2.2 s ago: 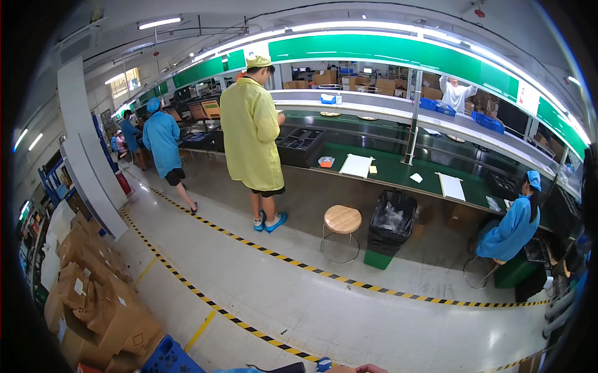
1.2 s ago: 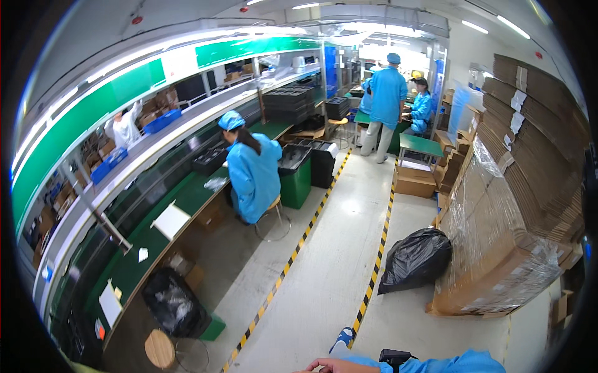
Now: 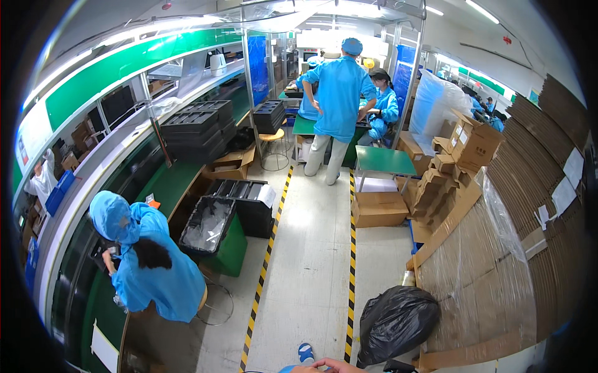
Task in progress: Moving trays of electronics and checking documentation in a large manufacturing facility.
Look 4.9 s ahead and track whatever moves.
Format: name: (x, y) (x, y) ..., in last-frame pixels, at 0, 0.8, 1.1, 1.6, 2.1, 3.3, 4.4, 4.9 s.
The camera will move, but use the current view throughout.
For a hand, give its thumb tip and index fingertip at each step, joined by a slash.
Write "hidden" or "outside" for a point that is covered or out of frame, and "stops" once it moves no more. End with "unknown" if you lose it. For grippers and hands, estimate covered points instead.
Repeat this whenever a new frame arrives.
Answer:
right hand: outside/(310, 370) outside/(319, 362) outside/(334, 365) outside outside unknown

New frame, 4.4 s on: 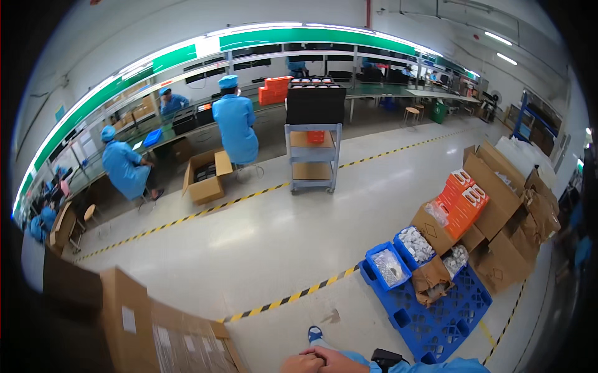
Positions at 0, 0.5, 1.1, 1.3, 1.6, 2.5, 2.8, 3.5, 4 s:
left hand: (320, 369)/(318, 369) (192, 247)/(191, 249) (142, 185)/(148, 187) (121, 191)/(126, 194) (94, 206)/(98, 208) (49, 224)/(50, 225) (41, 232)/(41, 233) (34, 243)/(34, 243) (31, 244)/(32, 245)
right hand: (315, 370)/(303, 356) (189, 248)/(183, 246) (143, 189)/(144, 191) (121, 191)/(122, 194) (95, 207)/(95, 210) (53, 219)/(50, 222) (45, 227)/(41, 230) (34, 244)/(35, 249) (32, 246)/(33, 248)

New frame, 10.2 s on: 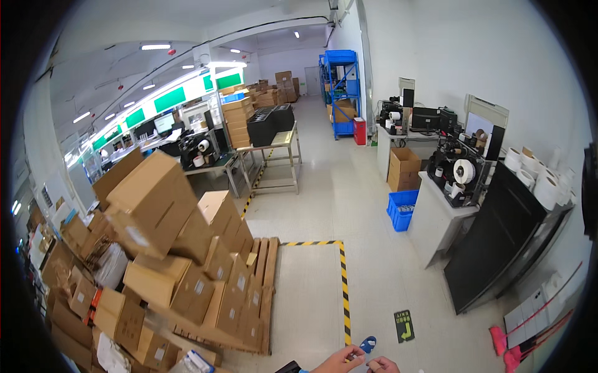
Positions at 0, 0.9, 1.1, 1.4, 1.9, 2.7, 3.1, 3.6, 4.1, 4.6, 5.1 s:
left hand: (361, 357)/(360, 358) (301, 215)/(301, 218) (293, 196)/(292, 199) (281, 210)/(280, 214) (245, 191)/(247, 193) (193, 207)/(195, 209) (157, 206)/(157, 208) (139, 208)/(140, 209) (124, 197)/(125, 198) (130, 175)/(131, 176) (146, 173)/(147, 173)
right hand: (372, 364)/(368, 368) (360, 239)/(363, 242) (346, 225)/(350, 227) (332, 199)/(335, 199) (264, 182)/(267, 184) (178, 189)/(179, 191) (164, 186)/(165, 188) (148, 183)/(148, 184) (138, 181)/(138, 182) stops

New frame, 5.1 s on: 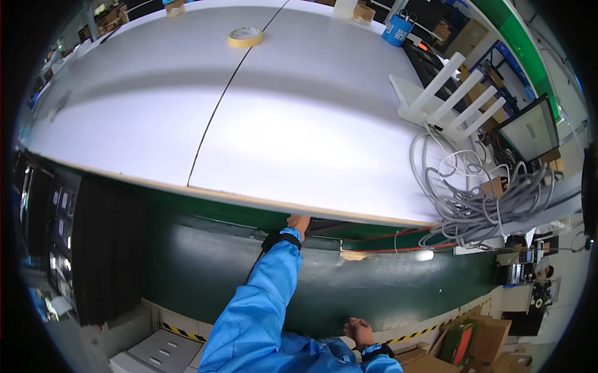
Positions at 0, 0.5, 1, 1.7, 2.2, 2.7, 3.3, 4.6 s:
black foam tray with six phones: (324, 225) (339, 223) (248, 262) (230, 298) (223, 290) (221, 286) (198, 274) (175, 259)
left hand: (310, 223)/(303, 211) (310, 206)/(305, 201) (227, 304)/(230, 298) (201, 333)/(213, 328) (182, 322)/(178, 313) (186, 323)/(181, 313) (208, 335)/(204, 327) (176, 310)/(171, 305)
right hand: (353, 321)/(351, 320) (342, 313)/(337, 317) (329, 288)/(323, 288) (289, 285)/(291, 276) (291, 312)/(296, 303) (286, 311)/(287, 303) (257, 252)/(254, 251) (212, 288)/(214, 285)

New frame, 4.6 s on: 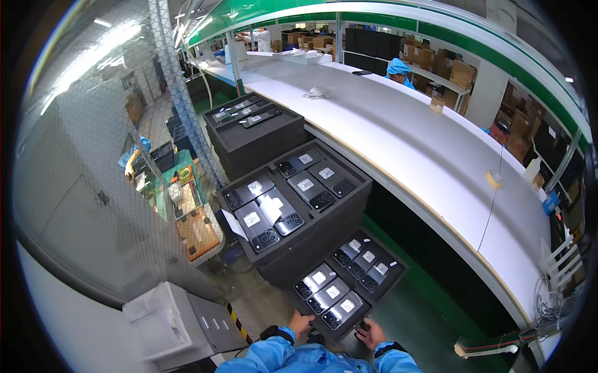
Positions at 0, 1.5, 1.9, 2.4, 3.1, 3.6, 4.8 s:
black foam tray with four phones: (252, 122) (252, 122) (252, 122) (252, 122) (255, 121) (256, 121) (261, 143)
left hand: (314, 316)/(306, 309) (240, 142)/(237, 150) (245, 140)/(241, 147) (243, 142)/(242, 151) (234, 135)/(235, 148) (236, 137)/(244, 142) (230, 162)/(248, 166)
right hand: (367, 320)/(363, 319) (375, 351)/(373, 353) (374, 354)/(377, 355) (372, 357)/(377, 356) (373, 356)/(379, 354) (373, 356)/(378, 354) (330, 141)/(321, 149)

